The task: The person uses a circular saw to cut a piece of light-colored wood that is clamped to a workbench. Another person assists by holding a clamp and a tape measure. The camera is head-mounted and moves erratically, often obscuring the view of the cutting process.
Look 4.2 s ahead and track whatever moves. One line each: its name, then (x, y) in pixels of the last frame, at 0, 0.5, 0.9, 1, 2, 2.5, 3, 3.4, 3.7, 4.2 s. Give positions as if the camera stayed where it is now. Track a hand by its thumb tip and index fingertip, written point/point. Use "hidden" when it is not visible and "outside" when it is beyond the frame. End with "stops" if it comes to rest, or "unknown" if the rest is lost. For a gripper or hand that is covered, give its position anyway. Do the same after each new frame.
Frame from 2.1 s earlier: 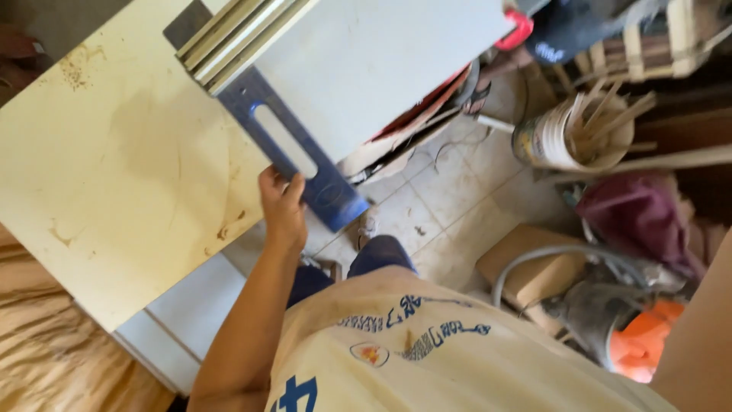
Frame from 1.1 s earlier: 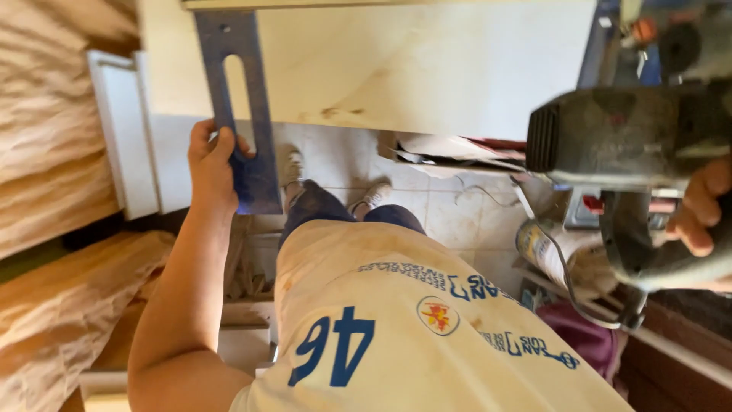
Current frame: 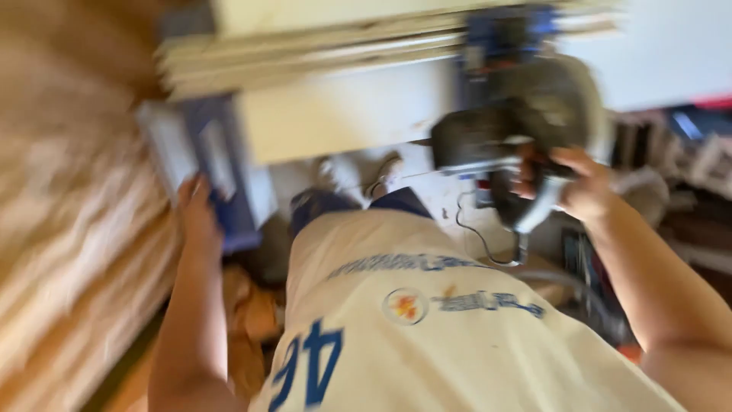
black and silver circular saw: (526, 132) (492, 125) (517, 149) (528, 162) (497, 172) (479, 152) stops
aluminium saw guide rail with blue handle: (292, 57) (237, 78) (265, 53) (279, 49) (385, 91) (450, 80) (443, 77) (440, 73) (440, 73) (435, 77)
left hand: (204, 178)/(199, 176) (175, 200)/(181, 209) (174, 166)/(178, 177) (178, 160)/(183, 171) (435, 228)/(434, 213) (457, 209)/(455, 197) (458, 207)/(457, 195) (457, 207)/(457, 196) (461, 204)/(458, 192) (465, 208)/(458, 195)
right hand: (557, 152)/(524, 156) (506, 146)/(478, 151) (527, 187)/(506, 179) (534, 199)/(512, 187) (523, 225)/(520, 172) unknown

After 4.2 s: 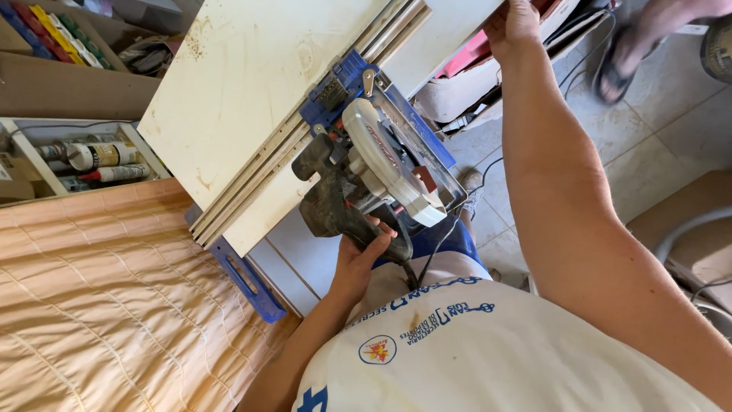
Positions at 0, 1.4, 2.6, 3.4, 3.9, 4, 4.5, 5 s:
black and silver circular saw: (366, 181) (473, 174) (451, 166) stops
aluminium saw guide rail with blue handle: (252, 183) (287, 203) (306, 175) stops
left hand: (387, 236)/(380, 226) (321, 246)/(315, 235) (289, 261)/(278, 264) (296, 265)/(282, 271) stops
right hand: outside (473, 226)/(497, 206) (445, 217)/(456, 188) stops

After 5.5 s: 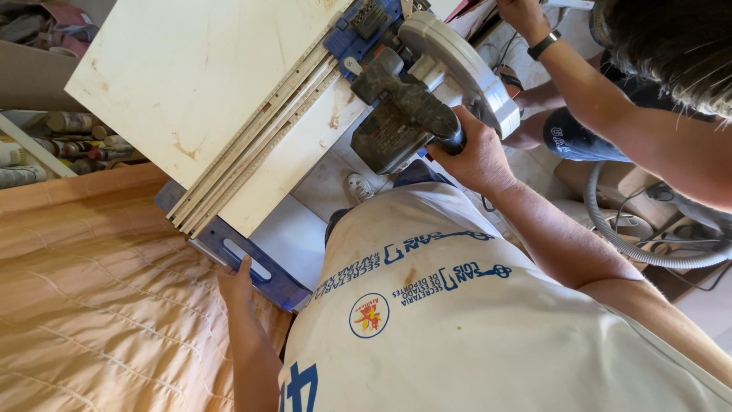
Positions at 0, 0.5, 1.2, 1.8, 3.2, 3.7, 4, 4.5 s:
aluminium saw guide rail with blue handle: (245, 153) (244, 153) (245, 154) (245, 153) (243, 154) (239, 152) (226, 148) (226, 148)
left hand: (247, 255)/(227, 268) (247, 256)/(227, 269) (247, 256)/(226, 270) (248, 256)/(227, 270) (246, 257)/(227, 269) (244, 256)/(223, 269) (279, 237)/(240, 236) (266, 230)/(236, 220)

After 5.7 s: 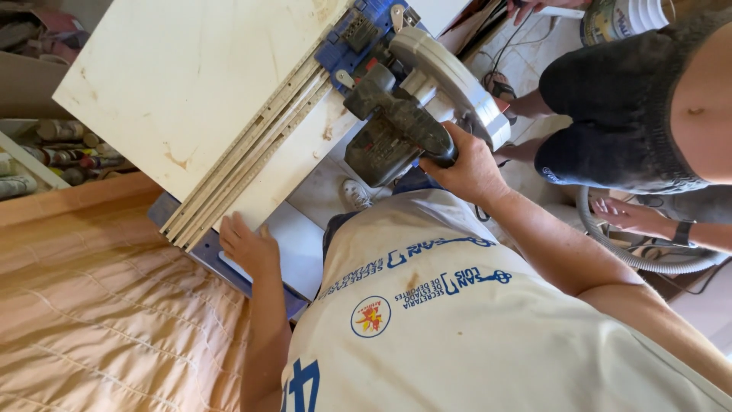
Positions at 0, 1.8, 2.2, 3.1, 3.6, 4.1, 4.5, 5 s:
black and silver circular saw: (419, 112) (361, 115) (358, 109) (380, 85) (441, 40) (399, 126) (432, 126) (456, 95)
black clamp: hidden (464, 3) (468, 6) outside outside outside outside outside
left hand: (267, 226)/(238, 214) (402, 174)/(387, 147) (400, 170)/(386, 145) (431, 151)/(415, 122) (492, 114)/(476, 78) (451, 185)/(437, 160) (342, 203)/(334, 201) (279, 230)/(253, 237)
right hand: (422, 167)/(429, 136) (476, 5)/(504, 10) (462, 12)/(477, 1) outside outside (446, 208)/(454, 158) (458, 172)/(464, 174) (480, 156)/(489, 144)

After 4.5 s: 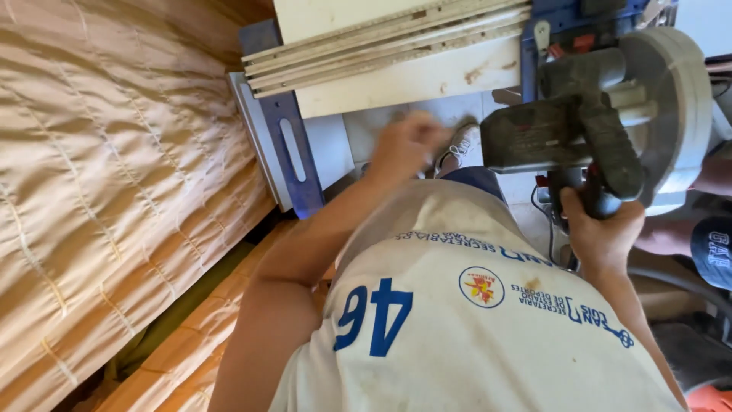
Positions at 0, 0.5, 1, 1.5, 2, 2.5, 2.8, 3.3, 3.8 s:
black and silver circular saw: (595, 126) (644, 112) (643, 102) (638, 102) (645, 100) (645, 93) (652, 94) stops
left hand: (442, 136)/(434, 128) (352, 118)/(328, 107) (346, 106)/(331, 101) (338, 87)/(338, 92) (339, 82)/(338, 92) (338, 81)/(339, 90) (340, 86)/(341, 92) (341, 86)/(343, 92) (331, 106)/(292, 98)
right hand: (576, 188)/(581, 195) (607, 189)/(626, 184) (604, 178)/(620, 178) (598, 174)/(614, 171) (601, 167)/(620, 158) (599, 161)/(621, 148) stops

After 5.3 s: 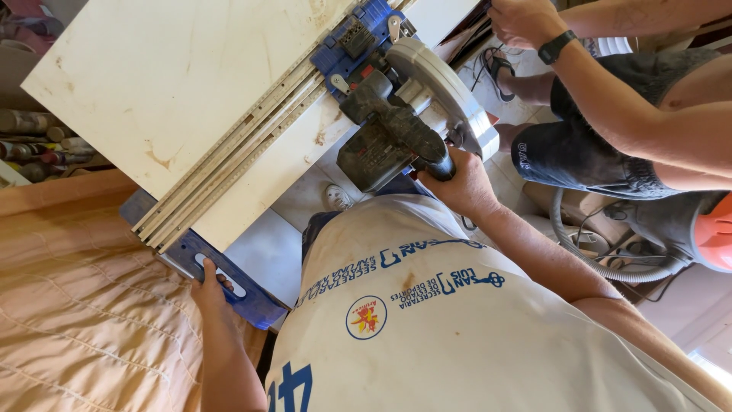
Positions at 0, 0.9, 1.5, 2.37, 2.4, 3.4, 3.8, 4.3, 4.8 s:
black and silver circular saw: (414, 120) (413, 121) (411, 120) (412, 119) (411, 118) (407, 115) (394, 120) (380, 105) (399, 84)
aluminium saw guide rail with blue handle: (223, 166) (223, 168) (222, 168) (223, 169) (223, 169) (220, 167) (210, 181) (192, 166) (163, 131)
left hand: (206, 257)/(216, 267) (211, 260)/(215, 272) (232, 270)/(228, 278) (234, 269)/(230, 280) (234, 268)/(230, 280) (238, 266)/(231, 277) (231, 272)/(228, 282) (235, 284)/(230, 282) (216, 262)/(205, 259)
right hand: (422, 179)/(433, 171) (422, 179)/(432, 171) (420, 178)/(430, 170) (423, 175)/(432, 170) (423, 174)/(433, 169) (425, 175)/(429, 159) (420, 166)/(422, 155) (407, 147)/(410, 139) (416, 127)/(429, 118)

